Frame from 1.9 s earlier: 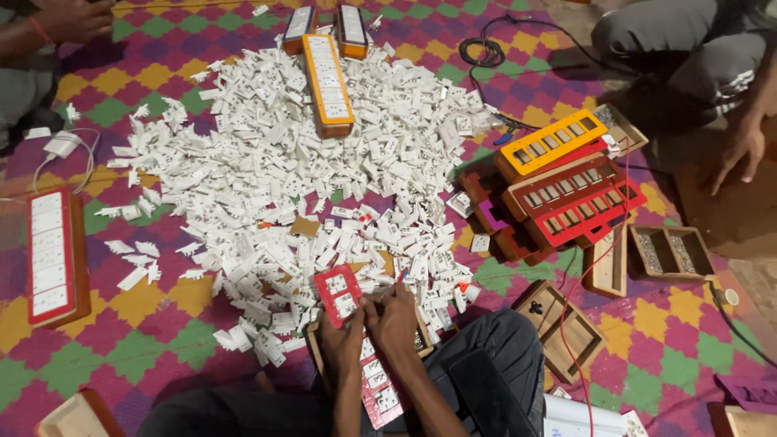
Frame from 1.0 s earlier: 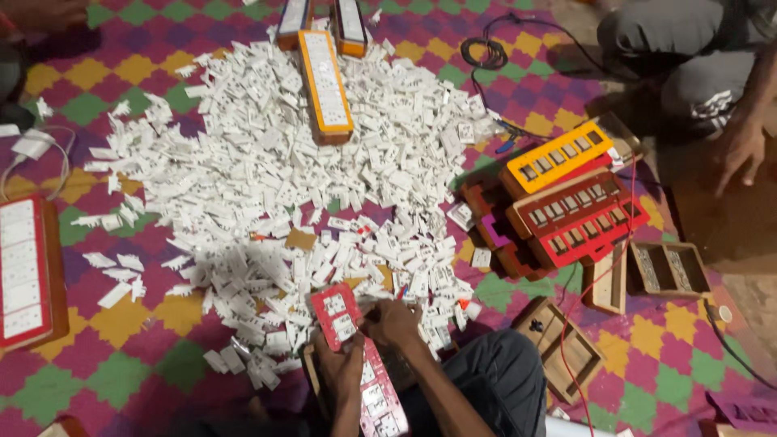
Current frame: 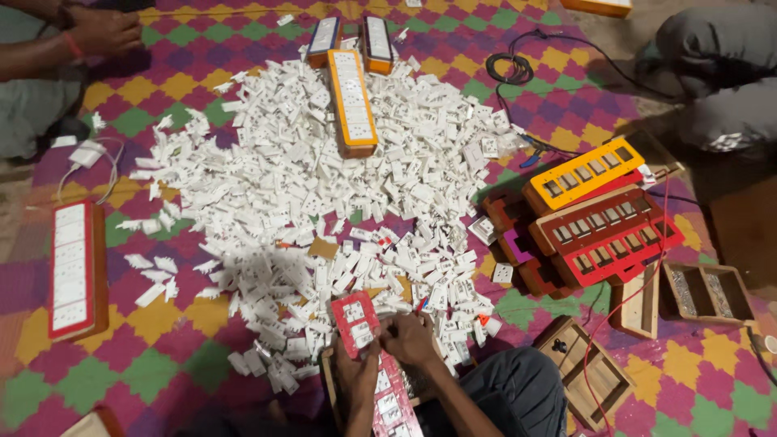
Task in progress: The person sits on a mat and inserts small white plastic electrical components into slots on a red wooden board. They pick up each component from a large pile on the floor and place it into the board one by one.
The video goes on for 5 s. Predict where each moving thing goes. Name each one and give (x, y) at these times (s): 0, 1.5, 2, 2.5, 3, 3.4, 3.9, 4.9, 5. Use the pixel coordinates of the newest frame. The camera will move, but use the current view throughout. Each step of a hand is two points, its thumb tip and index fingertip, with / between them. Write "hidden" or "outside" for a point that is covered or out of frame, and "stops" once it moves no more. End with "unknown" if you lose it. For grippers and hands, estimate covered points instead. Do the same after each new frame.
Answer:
red switchboard panel with white sockets: (378, 375) (360, 418) (362, 418) (361, 425) (359, 417) (362, 421) (363, 420) (367, 413) (367, 412)
left hand: (375, 341)/(355, 330) (363, 374)/(354, 353) (363, 379)/(355, 353) (370, 385)/(351, 351) (370, 383)/(340, 350) (364, 377)/(352, 358) (362, 376)/(365, 372) (366, 380)/(361, 363) (365, 381)/(361, 364)
right hand: (381, 336)/(382, 337) (380, 367)/(371, 372) (383, 371)/(377, 370) (390, 357)/(395, 377) (375, 368)/(374, 379) (377, 369)/(374, 378) (377, 372)/(363, 379) (371, 364)/(370, 370) (369, 362)/(372, 371)

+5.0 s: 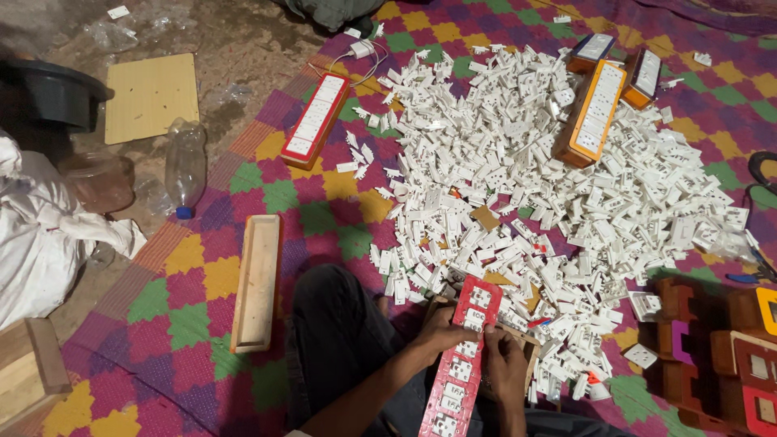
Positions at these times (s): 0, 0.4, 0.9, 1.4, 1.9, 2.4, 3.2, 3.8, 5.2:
red switchboard panel with white sockets: (463, 362) (467, 368) (465, 367) (460, 367) (463, 364) (463, 366) (474, 365) (450, 340) (458, 351)
left hand: (479, 337)/(481, 323) (482, 343)/(487, 331) (482, 344)/(490, 330) (488, 331)/(486, 324) (487, 330)/(485, 325) (484, 329)/(477, 333) (492, 330)/(473, 312) (458, 292)/(487, 312) (471, 304)/(485, 317)
right hand: (491, 326)/(483, 336) (498, 334)/(483, 353) (496, 333)/(481, 350) (491, 334)/(475, 347) (493, 333)/(475, 331) (494, 334)/(476, 332) (509, 334)/(489, 336) (510, 299)/(519, 286) (481, 319)/(491, 308)

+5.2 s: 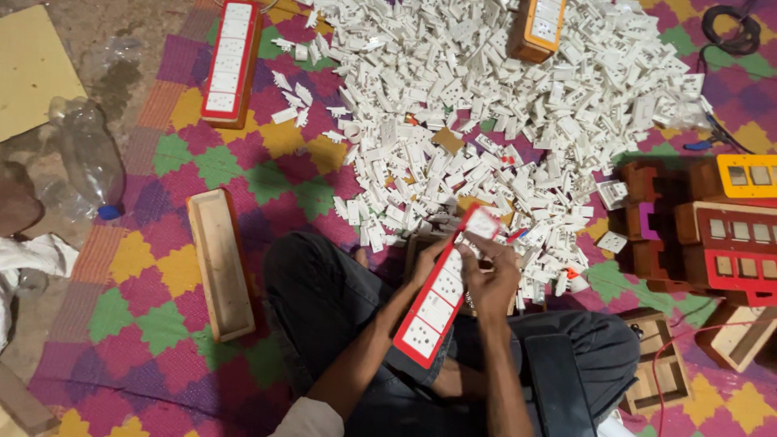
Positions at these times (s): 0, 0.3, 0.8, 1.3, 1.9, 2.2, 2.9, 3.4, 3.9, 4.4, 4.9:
red switchboard panel with white sockets: (446, 286) (446, 284) (457, 292) (454, 286) (463, 294) (448, 293) (449, 291) (455, 297) (456, 298) (455, 300) (446, 293)
left hand: (449, 235)/(465, 245) (461, 243)/(478, 248) (459, 246)/(481, 259) (464, 250)/(472, 248) (476, 268)/(475, 251) (466, 264)/(466, 244) (466, 264)/(460, 236) (466, 267)/(463, 242) (474, 268)/(467, 247) (467, 270)/(463, 242) (445, 256)/(448, 233)
right hand: (463, 253)/(471, 240) (506, 246)/(519, 234) (506, 249)/(518, 239) (561, 262)/(574, 262) (490, 281)/(504, 271) (486, 282)/(493, 280) (500, 286)/(500, 277) (493, 268)/(490, 259) (486, 271)/(482, 260) (484, 269)/(483, 259) (475, 274)/(485, 264)

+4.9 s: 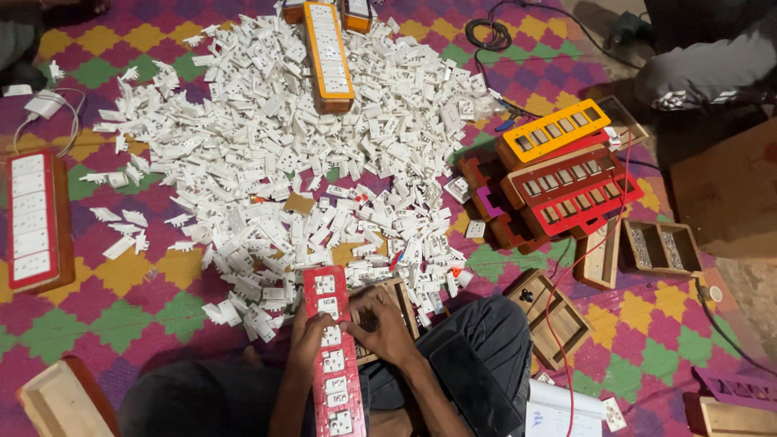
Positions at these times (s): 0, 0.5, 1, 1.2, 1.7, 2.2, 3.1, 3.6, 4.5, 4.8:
red switchboard panel with white sockets: (333, 354) (332, 354) (332, 356) (336, 361) (339, 362) (343, 367) stops
left hand: (326, 316)/(322, 293) (327, 314)/(319, 289) (332, 312)/(325, 293) (341, 318)/(337, 302) (343, 320)/(346, 312) (348, 322)/(346, 304) stops
right hand: (342, 326)/(346, 313) (343, 328)/(348, 318) (340, 344)/(338, 336) (346, 324)/(346, 315) (354, 318)/(343, 313) (357, 312)/(352, 323) (357, 310)/(347, 314) stops

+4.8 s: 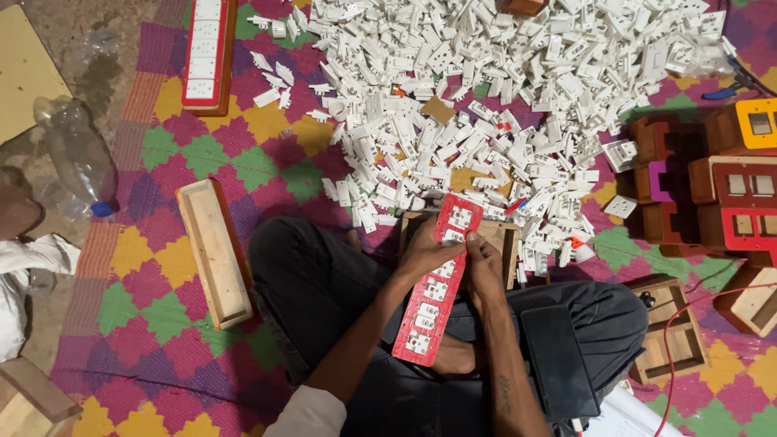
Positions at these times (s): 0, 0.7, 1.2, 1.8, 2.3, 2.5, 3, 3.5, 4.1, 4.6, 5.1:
right hand: (471, 234)/(455, 235) (472, 260)/(473, 245) (480, 235)/(466, 242) (474, 235)/(458, 242) (475, 235)/(458, 239) (476, 234)/(458, 239) (473, 236)/(458, 241) (471, 259)/(478, 253) (463, 266)/(480, 263) (480, 250)/(482, 242) (468, 241)/(467, 238)

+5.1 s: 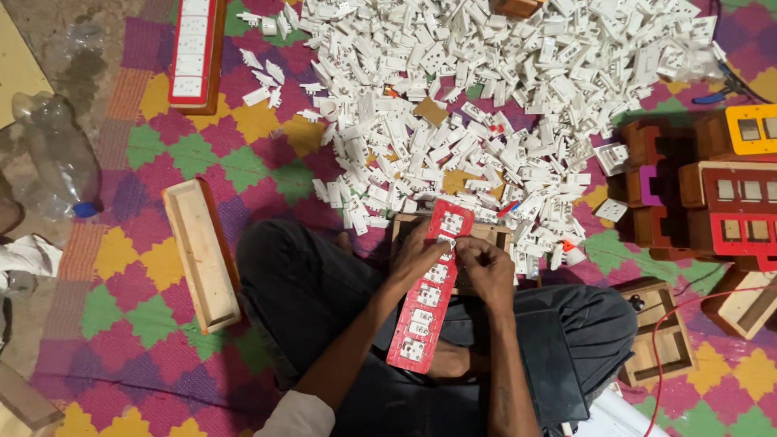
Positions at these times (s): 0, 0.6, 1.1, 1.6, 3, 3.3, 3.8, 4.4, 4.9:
right hand: (460, 244)/(459, 241) (442, 258)/(453, 253) (441, 255)/(450, 237) (471, 236)/(465, 236) (485, 225)/(464, 231) (473, 226)/(458, 226) (478, 233)/(476, 242) (467, 249)/(474, 244) (461, 231)/(458, 230)

